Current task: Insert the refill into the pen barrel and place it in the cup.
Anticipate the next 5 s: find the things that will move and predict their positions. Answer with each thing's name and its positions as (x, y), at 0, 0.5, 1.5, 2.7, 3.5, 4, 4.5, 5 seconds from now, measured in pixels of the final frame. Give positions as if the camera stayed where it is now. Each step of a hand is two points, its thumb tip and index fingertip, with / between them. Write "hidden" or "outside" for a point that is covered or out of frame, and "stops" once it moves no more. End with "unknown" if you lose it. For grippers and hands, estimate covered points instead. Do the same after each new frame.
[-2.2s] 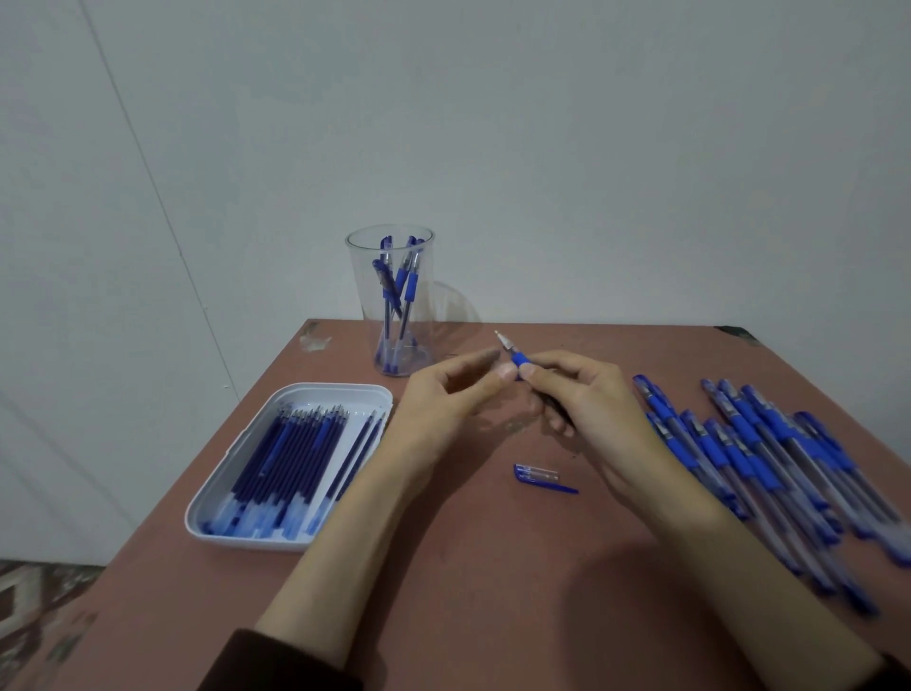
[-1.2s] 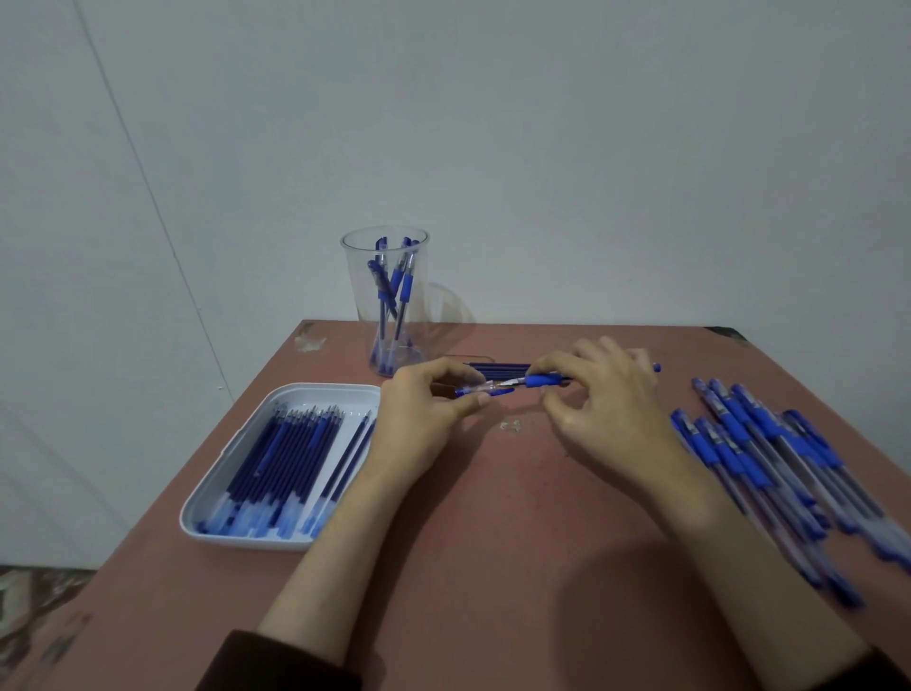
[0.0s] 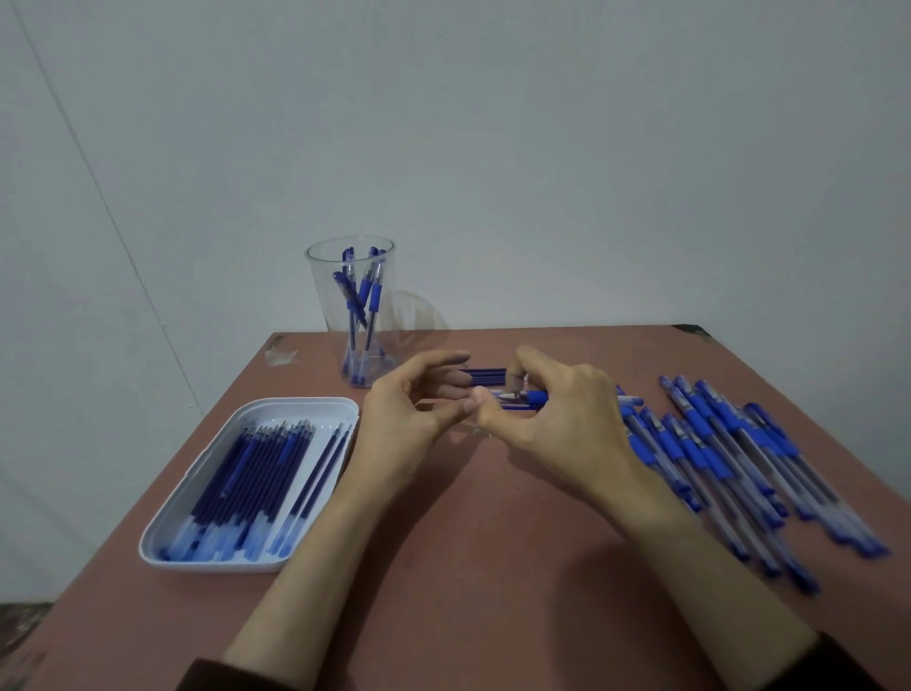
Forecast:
blue gel pen: (552, 399) (473, 364) (355, 300) hidden hidden hidden hidden hidden
clear pen cap with blue clip: (505, 400) (450, 306) (348, 257) hidden hidden hidden hidden hidden
blue gel pen: hidden hidden hidden (627, 437) (595, 422) (507, 397) (543, 380) (512, 377)
clear pen cap with blue clip: hidden hidden hidden hidden (538, 371) (456, 381) (474, 415) (500, 479)
metal pen tip cone: hidden hidden hidden hidden hidden hidden (496, 355) (468, 347)
left hand: (473, 407)/(474, 357) (396, 325)/(322, 264) (385, 311)/(322, 272) (496, 414)/(517, 396) (467, 399)/(481, 376) (450, 383)/(460, 364) (468, 405)/(473, 402) (485, 404)/(484, 390)
right hand: (480, 392)/(523, 399) (449, 318)/(445, 318) (356, 243)/(346, 240) (580, 392)/(597, 391) (529, 372)/(535, 373) (455, 380)/(447, 373) (522, 373)/(510, 354) (487, 370)/(477, 366)

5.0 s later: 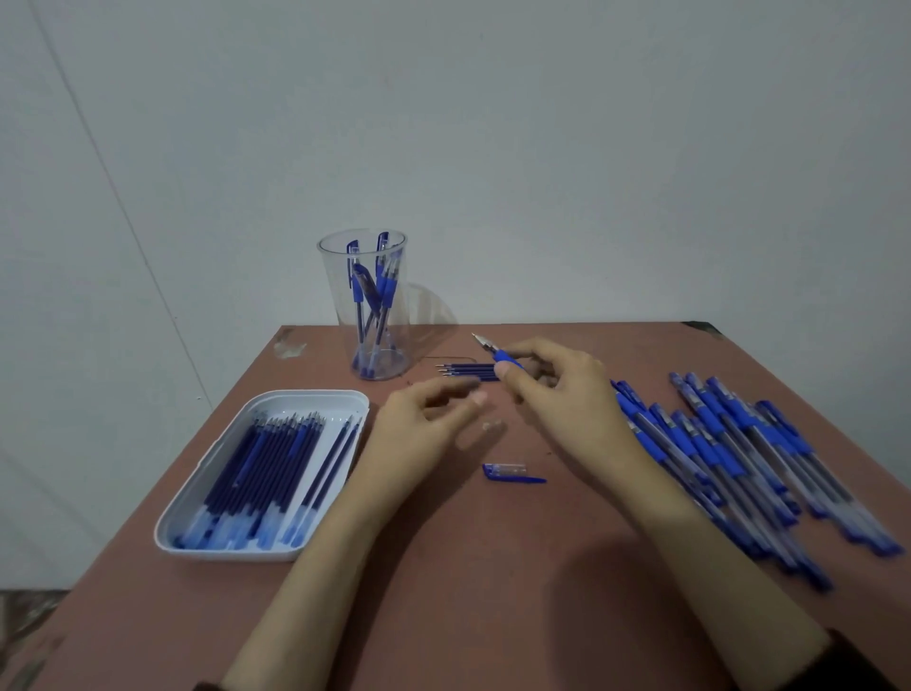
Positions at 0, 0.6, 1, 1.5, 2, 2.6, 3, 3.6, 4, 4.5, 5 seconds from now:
blue gel pen: (524, 372) (486, 400) (514, 379) (499, 394) (507, 394) (539, 376) (537, 377) (516, 392) (600, 361) (523, 343) (501, 340)
metal pen tip cone: (481, 341) (480, 337) (478, 334) (451, 370) (427, 372) (463, 439) (464, 454) (455, 467) stops
blue ink refill: hidden hidden hidden hidden hidden (492, 347) (489, 350) (450, 372) (443, 357) (465, 342) (482, 360)
left hand: (496, 398)/(495, 385) (449, 360)/(456, 364) (441, 355)/(436, 331) (456, 365)/(446, 342) (432, 350)/(434, 373) (474, 449)/(487, 416) (489, 456)/(491, 424) (443, 361)/(452, 357) (388, 345)/(389, 352) (426, 351)/(423, 343) (413, 343)/(425, 346)
right hand: (499, 365)/(488, 360) (453, 390)/(441, 378) (489, 357)/(482, 354) (461, 389)/(456, 379) (469, 394)/(461, 374) (510, 363)/(506, 351) (508, 365)/(505, 351) (478, 389)/(472, 382) (582, 355)/(571, 350) (487, 345)/(479, 347) (488, 359)/(487, 361)

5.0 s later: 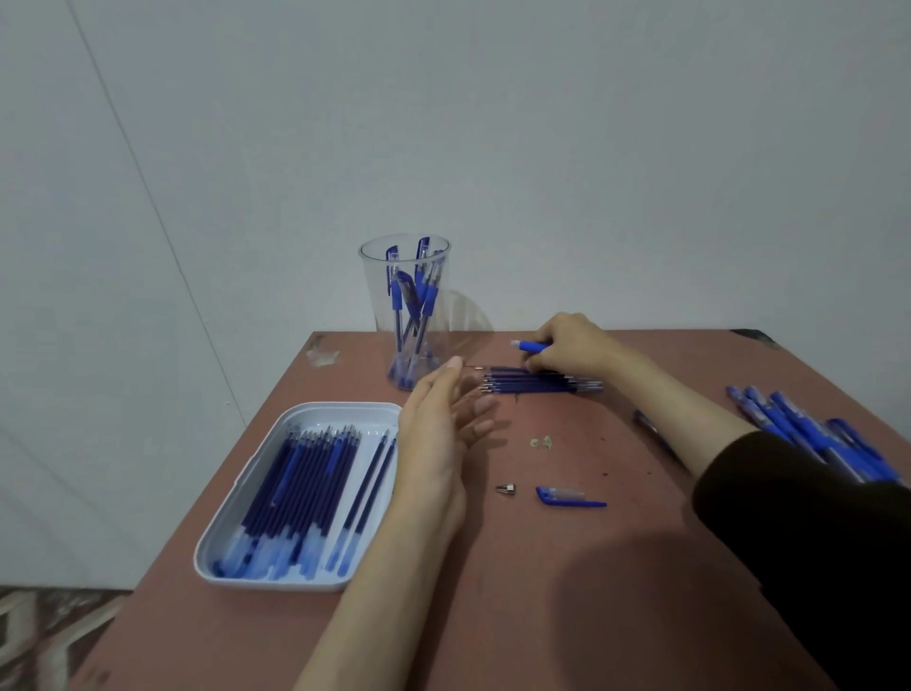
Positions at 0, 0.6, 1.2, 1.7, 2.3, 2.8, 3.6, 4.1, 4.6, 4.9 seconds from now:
blue gel pen: (544, 349) (555, 338) (560, 416) (571, 408) (566, 412) (579, 408) (574, 411) (569, 409) (594, 390) (601, 406)
metal pen tip cone: (507, 489) (507, 489) (507, 489) (507, 489) (507, 489) (507, 489) (507, 489) (507, 489) (507, 488) (513, 446)
blue ink refill: hidden hidden hidden (357, 476) (365, 431) (453, 365) (446, 369) (502, 376) (550, 320) (569, 296)
left hand: (463, 356)/(474, 358) (461, 359)/(470, 355) (370, 466)/(362, 477) (372, 465)/(343, 484) (360, 401)/(326, 438) (460, 363)/(456, 343) (452, 365)/(449, 346) (518, 398)/(515, 369) (520, 506)/(534, 468) (521, 452)/(526, 439)
right hand: (530, 369)/(528, 371) (544, 350)/(525, 352) (528, 417)/(532, 428) (540, 399)/(548, 418) (536, 403)/(541, 419) (543, 398)/(550, 415) (539, 405)/(528, 411) (525, 401)/(517, 405) (553, 369)/(542, 368) (557, 358)/(544, 356)

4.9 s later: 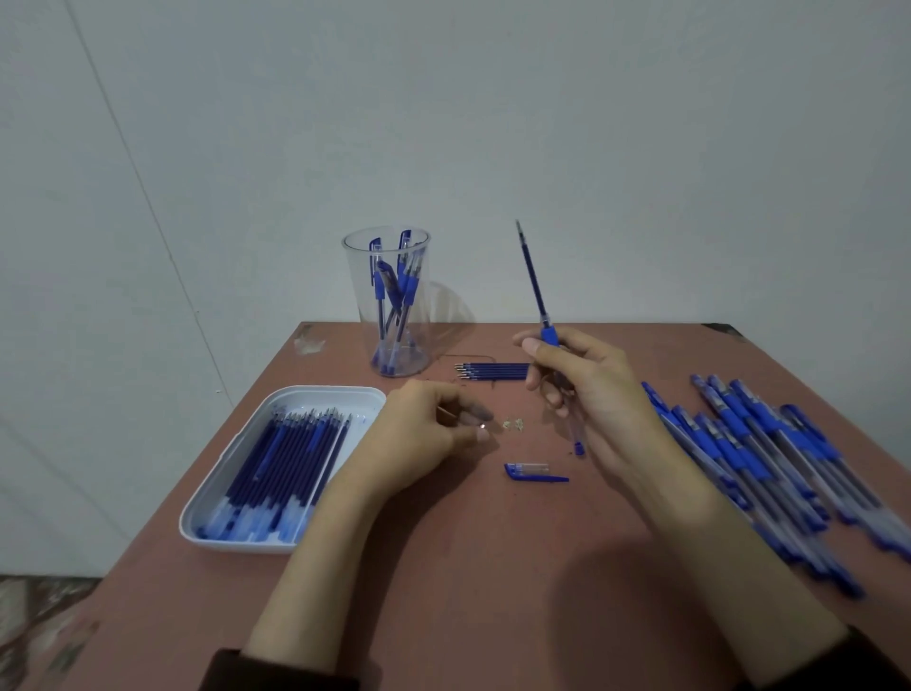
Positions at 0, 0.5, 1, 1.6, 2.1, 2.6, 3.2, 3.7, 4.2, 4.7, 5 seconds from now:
blue gel pen: (564, 388) (557, 372) (536, 393) (533, 388) (540, 381) (539, 381) (524, 398) (570, 365) (556, 376) (549, 387) (553, 389)
clear pen cap with blue clip: (534, 472) (534, 472) (534, 472) (534, 472) (534, 472) (534, 472) (534, 472) (541, 475) (464, 378) (487, 390) (500, 378)
metal pen tip cone: (484, 426) (472, 376) (477, 372) (484, 360) (493, 347) (494, 347) (485, 364) (532, 332) (501, 371) hidden hidden
blue ink refill: (535, 285) (527, 326) hidden hidden hidden hidden hidden hidden hidden hidden hidden
left hand: (491, 432)/(495, 419) (485, 385)/(478, 358) (484, 382)/(479, 350) (482, 363)/(465, 310) (491, 360)/(496, 346) (491, 358)/(497, 353) (491, 359)/(503, 362) (552, 468)/(546, 440) (469, 388)/(474, 370) (494, 400)/(501, 367) (511, 409)/(510, 354)
right hand: (524, 343)/(512, 341) (517, 353)/(507, 352) (503, 386)/(489, 386) (485, 379)/(475, 382) (490, 367)/(481, 374) (489, 364)/(482, 372) (481, 392)/(493, 422) (534, 346)/(532, 368) (527, 373)/(513, 367) (505, 372)/(483, 362) (481, 371)/(489, 383)

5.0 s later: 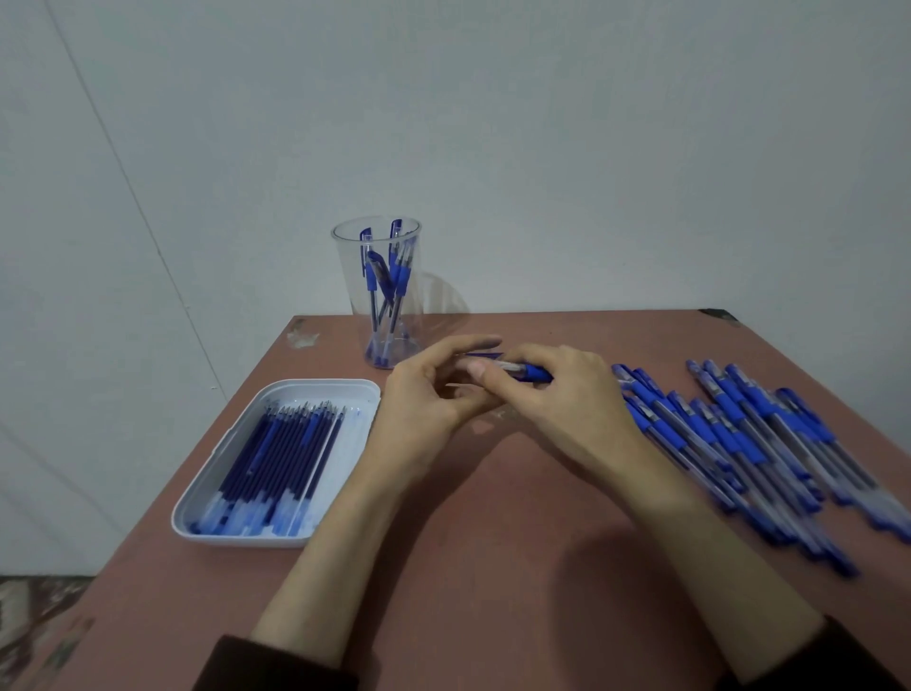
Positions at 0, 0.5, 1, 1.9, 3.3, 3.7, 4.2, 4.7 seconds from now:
blue gel pen: (547, 376) (566, 375) (479, 290) (383, 282) hidden hidden hidden hidden
clear pen cap with blue clip: (492, 366) (526, 363) (455, 228) (374, 236) hidden hidden hidden hidden
blue gel pen: hidden hidden hidden hidden (679, 430) (679, 430) (676, 418) (532, 435)
left hand: (505, 397)/(502, 342) (489, 381)/(481, 331) (409, 312)/(332, 245) (410, 302)/(346, 261) (545, 399)/(566, 371) (546, 398)/(566, 371) (551, 407)/(573, 395) (433, 354)/(442, 321)
right hand: (473, 360)/(482, 372) (498, 346)/(503, 345) (448, 252)/(447, 258) (368, 220)/(372, 225) (613, 372)/(635, 378) (618, 354)/(631, 364) (603, 356)/(631, 356) (484, 385)/(465, 382)

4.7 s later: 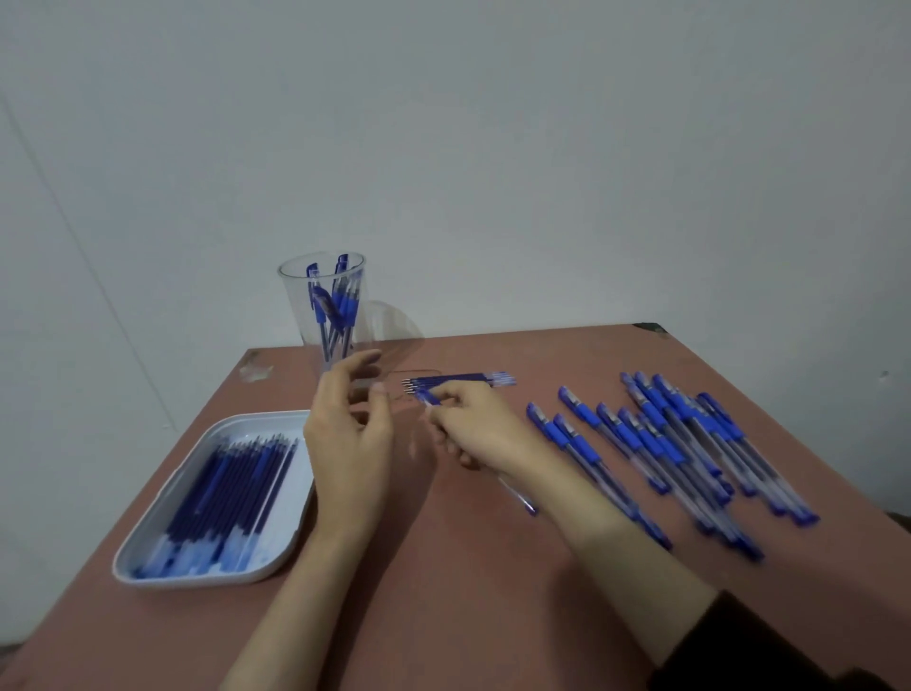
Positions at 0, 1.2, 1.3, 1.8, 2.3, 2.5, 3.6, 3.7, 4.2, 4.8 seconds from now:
blue gel pen: (477, 453) (497, 415) (504, 414) (499, 380) (472, 427) (467, 414) (506, 399) (506, 399) (503, 401) (517, 389)
clear pen cap with blue clip: (428, 399) (441, 401) (433, 402) (473, 466) stops
metal pen tip cone: hidden hidden (458, 405) (459, 346) (421, 368) (412, 375) (425, 427) (429, 442) stops
blue ink refill: hidden hidden hidden hidden hidden hidden (455, 376) (455, 376) (452, 379) (437, 382)
left hand: (378, 383)/(383, 351) (442, 396)/(447, 385) (443, 398)/(445, 385) (468, 411)/(473, 390) (437, 377)/(452, 374) (433, 375)/(433, 364) (437, 428)/(443, 399) (442, 442)/(447, 408) (451, 444)/(448, 403) (400, 375)/(404, 371)
right hand: (431, 408)/(413, 407) (444, 405)/(428, 386) (447, 408)/(439, 394) (470, 366)/(459, 359) (438, 388)/(426, 415) (433, 396)/(418, 410) (471, 387)/(471, 383) (471, 388)/(470, 384) (467, 393)/(465, 389) (493, 396)/(481, 388)

